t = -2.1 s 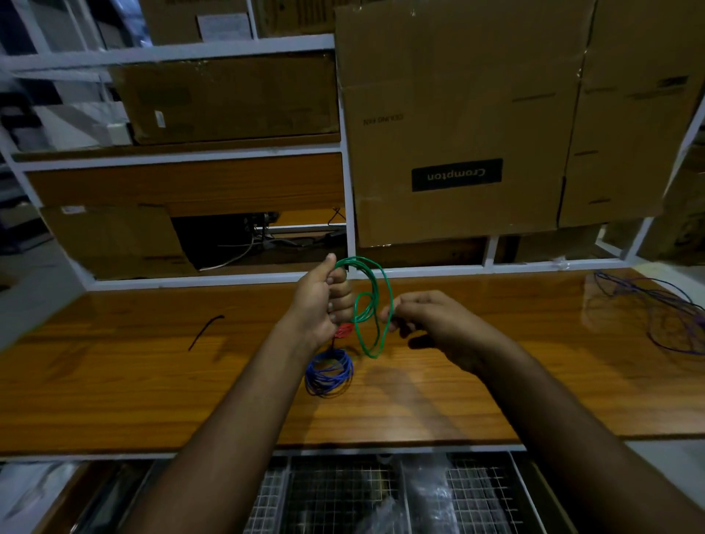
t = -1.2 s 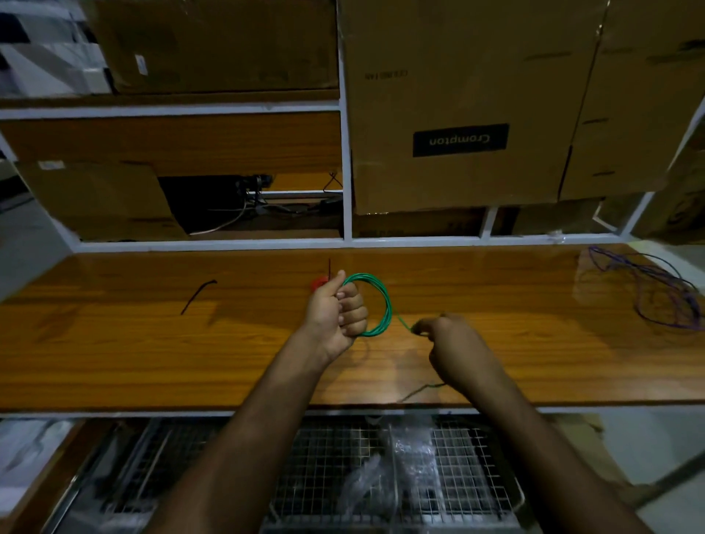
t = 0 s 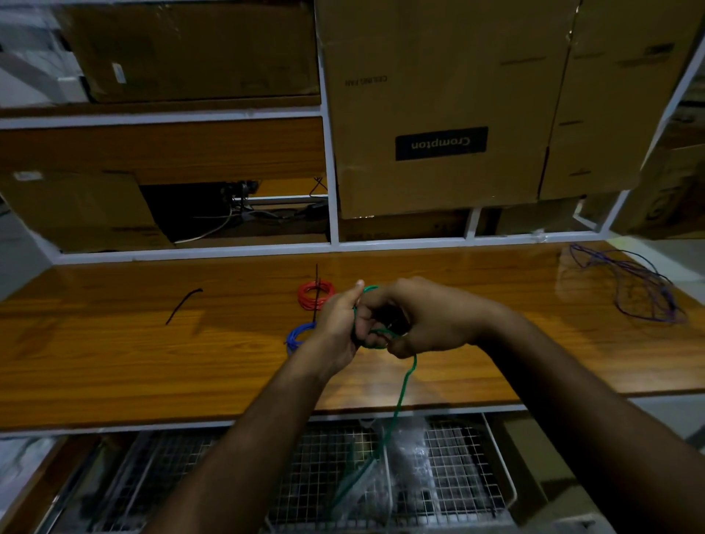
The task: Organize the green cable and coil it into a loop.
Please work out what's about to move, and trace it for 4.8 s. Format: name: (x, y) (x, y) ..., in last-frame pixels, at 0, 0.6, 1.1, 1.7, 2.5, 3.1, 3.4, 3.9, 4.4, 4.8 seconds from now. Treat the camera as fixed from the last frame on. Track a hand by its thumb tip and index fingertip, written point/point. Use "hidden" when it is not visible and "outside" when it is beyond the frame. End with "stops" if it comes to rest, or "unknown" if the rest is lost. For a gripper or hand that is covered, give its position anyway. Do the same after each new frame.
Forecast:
green cable: (380, 328) (384, 332) (358, 318) (359, 295) (379, 319) (379, 311) (384, 318) (345, 346) (338, 359) (325, 343)
left hand: (363, 282)/(385, 299) (373, 289)/(375, 317) (335, 279)/(329, 311) (335, 267)/(334, 289) (365, 286)/(374, 291) (353, 268)/(349, 299) (361, 274)/(361, 306) (319, 313)/(330, 341) (339, 306)/(336, 341) (325, 297)/(321, 323)
right hand: (389, 348)/(360, 332) (393, 262)/(400, 255) (445, 264)/(435, 270) (413, 334)/(423, 331) (352, 291)/(363, 284) (392, 275)/(382, 276) (389, 305)/(387, 295) (358, 319)/(367, 336) (339, 329)/(345, 328) (329, 307)/(334, 324)

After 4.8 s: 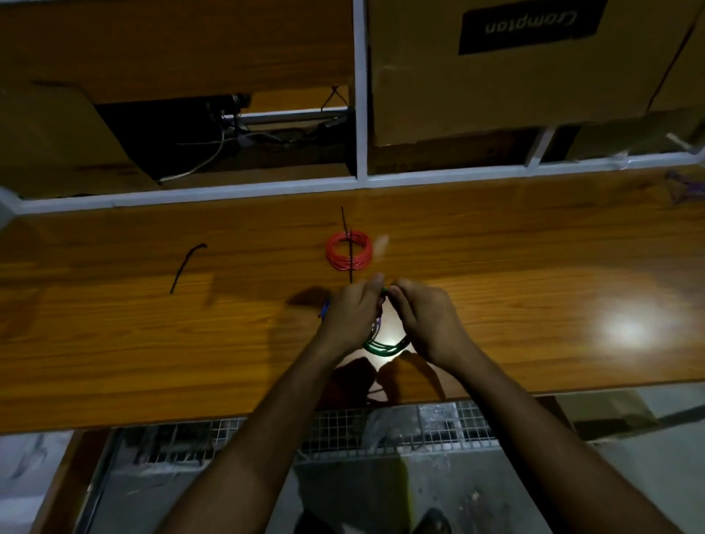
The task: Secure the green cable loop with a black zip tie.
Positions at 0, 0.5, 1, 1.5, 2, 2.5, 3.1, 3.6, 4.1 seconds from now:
green cable: (386, 336) (226, 306) (152, 278) (144, 270) (210, 298) (349, 383) (384, 398) (317, 363) (308, 372)
black zip tie: (184, 264) (184, 264) (209, 249) (195, 246) (221, 309) (373, 342) (381, 396) (314, 364) (317, 333)
left hand: (380, 272)/(379, 309) (224, 258)/(224, 286) (147, 241)/(145, 264) (138, 233)/(137, 255) (212, 255)/(203, 280) (349, 333)/(342, 361) (383, 339)/(378, 356) (328, 304)/(329, 313) (318, 308)/(316, 327)
right hand: (388, 287)/(393, 308) (234, 268)/(231, 288) (206, 247)/(215, 242) (208, 247)/(206, 250) (250, 282)/(245, 284) (390, 304)/(389, 307) (380, 321)/(384, 324) (327, 373)/(310, 349) (308, 337)/(304, 330)

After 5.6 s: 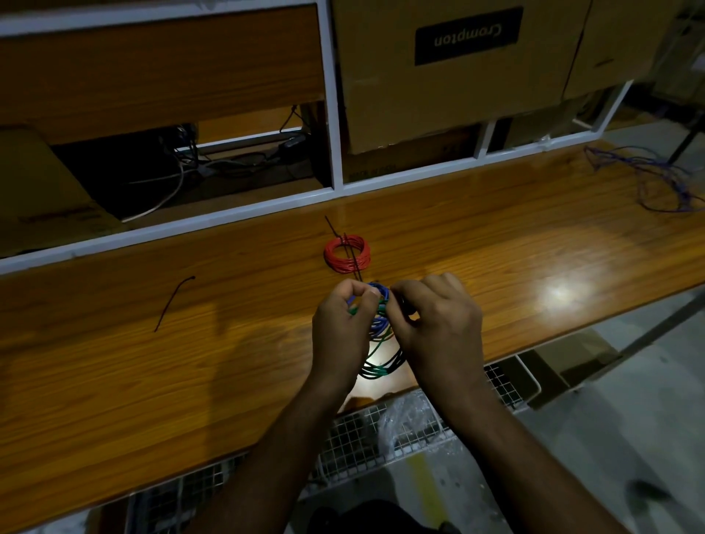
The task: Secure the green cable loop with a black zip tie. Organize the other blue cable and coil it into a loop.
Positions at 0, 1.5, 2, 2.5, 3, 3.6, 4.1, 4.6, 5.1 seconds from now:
green cable: (380, 352) (390, 335) (377, 343) (358, 312) (393, 253) (397, 235) stops
black zip tie: (392, 299) (384, 260) (369, 281) (351, 271) (393, 213) (380, 216) stops
left hand: (375, 289)/(376, 303) (367, 283)/(375, 305) (354, 295)/(361, 317) (333, 269)/(349, 282) (379, 257)/(382, 252) (391, 246)/(389, 239) (417, 245)/(412, 235) (555, 239)/(544, 219) (656, 239)/(640, 219)
right hand: (392, 292)/(397, 294) (395, 212)/(392, 223) (375, 233)/(372, 245) (361, 296)/(354, 295) (408, 250)/(397, 243) (418, 228)/(416, 229) (450, 244)/(448, 233) (565, 252)/(573, 230) (684, 230)/(695, 201)

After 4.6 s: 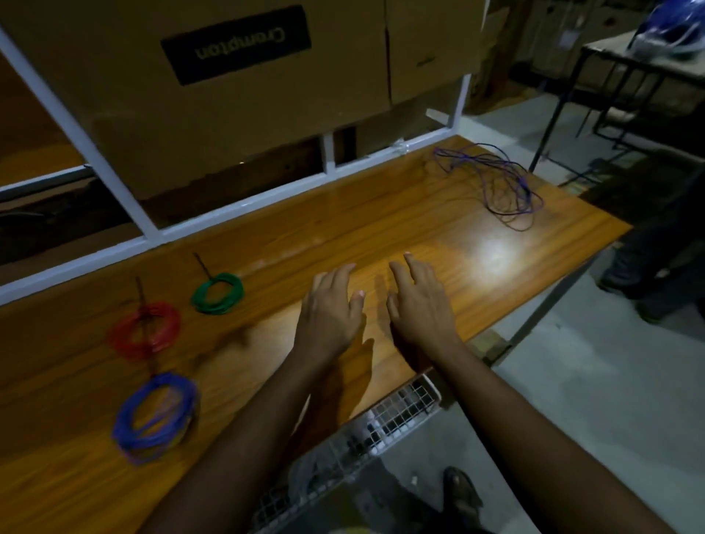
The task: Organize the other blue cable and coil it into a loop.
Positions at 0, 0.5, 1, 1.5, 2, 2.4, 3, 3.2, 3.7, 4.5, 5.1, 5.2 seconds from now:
loose blue cable: (493, 182) (493, 182) (437, 229) (382, 268) (379, 287) (364, 302) (358, 304) (360, 300) (376, 293) (341, 357) (298, 422) (303, 431)
left hand: (361, 288)/(353, 262) (480, 260)/(465, 238) (426, 282)/(411, 262) (384, 307)/(363, 287) (372, 297)/(352, 278) (356, 312)/(341, 299) (361, 307)/(341, 308) (356, 310)/(335, 310) (350, 244)/(362, 249) (247, 311)/(263, 328) (200, 321)/(217, 337) (211, 319)/(231, 334)
right hand: (390, 291)/(396, 263) (520, 235)/(526, 203) (442, 305)/(440, 299) (414, 226)/(419, 221) (413, 243)/(412, 250) (390, 275)/(395, 259) (393, 262)/(395, 267) (412, 247)/(414, 249) (404, 230)/(403, 242) (334, 302)/(329, 305) (301, 407)/(319, 411) (317, 430)/(323, 410)

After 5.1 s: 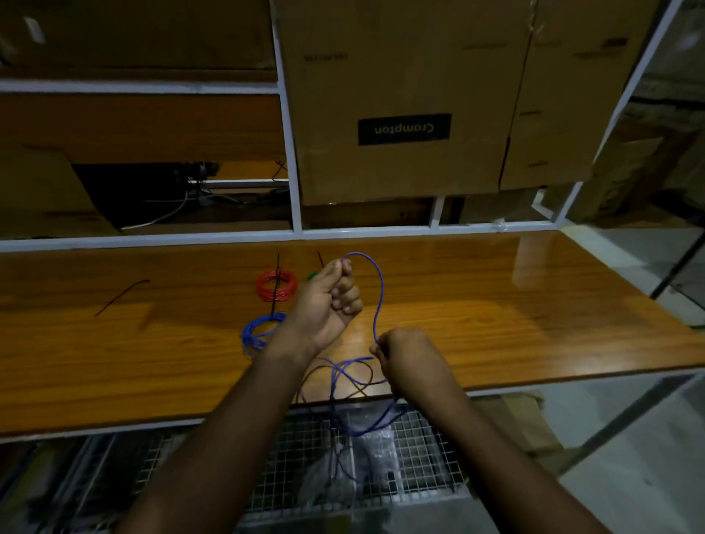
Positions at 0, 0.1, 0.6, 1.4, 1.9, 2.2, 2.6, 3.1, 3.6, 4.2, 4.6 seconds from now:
loose blue cable: (358, 369) (361, 375) (376, 348) (390, 368) (394, 354) (384, 331) (405, 343) (393, 353) (410, 336) (377, 311) (397, 278)
left hand: (340, 262)/(349, 270) (346, 262)/(357, 270) (346, 256)/(362, 264) (370, 253)/(383, 255) (360, 240)/(369, 240) (334, 239)/(344, 241) (343, 240)/(353, 240) (332, 235)/(342, 236) (341, 244)/(356, 252) (364, 250)/(379, 261) (381, 260)/(394, 270)
right hand: (371, 343)/(379, 355) (377, 355)/(384, 351) (401, 295)/(394, 287) (404, 339)/(394, 341) (398, 327)/(395, 316) (422, 337)/(417, 325) (439, 322)/(429, 321) (396, 360)/(396, 363) (433, 295)/(426, 294) (408, 316)/(371, 310) (403, 246)/(409, 251)

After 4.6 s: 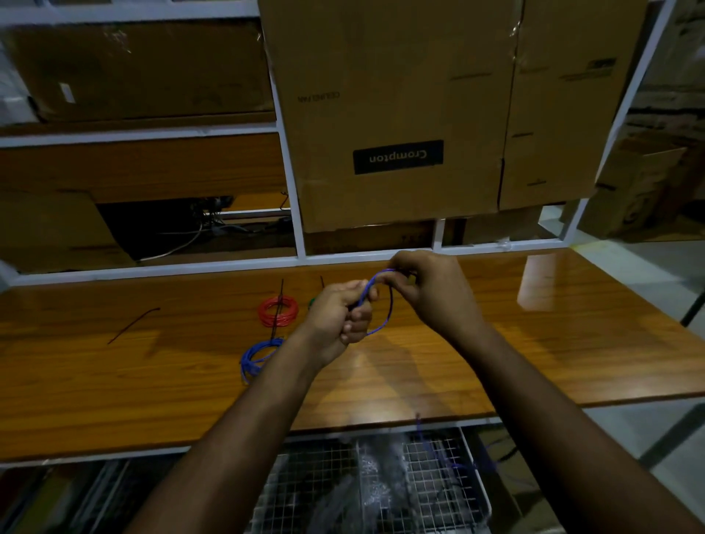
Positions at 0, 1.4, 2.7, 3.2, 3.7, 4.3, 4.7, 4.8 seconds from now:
loose blue cable: (377, 303) (375, 308) (353, 286) (352, 289) (346, 284) (350, 301) (354, 305) (358, 305)
left hand: (363, 285)/(374, 295) (359, 274)/(351, 304) (320, 262)/(324, 277) (323, 268)/(336, 283) (313, 268)/(329, 280) (320, 271)/(334, 287) (329, 273)/(342, 288) (336, 271)/(348, 288)
right hand: (381, 272)/(388, 276) (414, 258)/(404, 262) (396, 348)/(375, 321) (366, 330)/(354, 322) (343, 329)/(350, 327) (344, 305)/(372, 307) (372, 301)/(361, 301) (370, 293)/(357, 291)

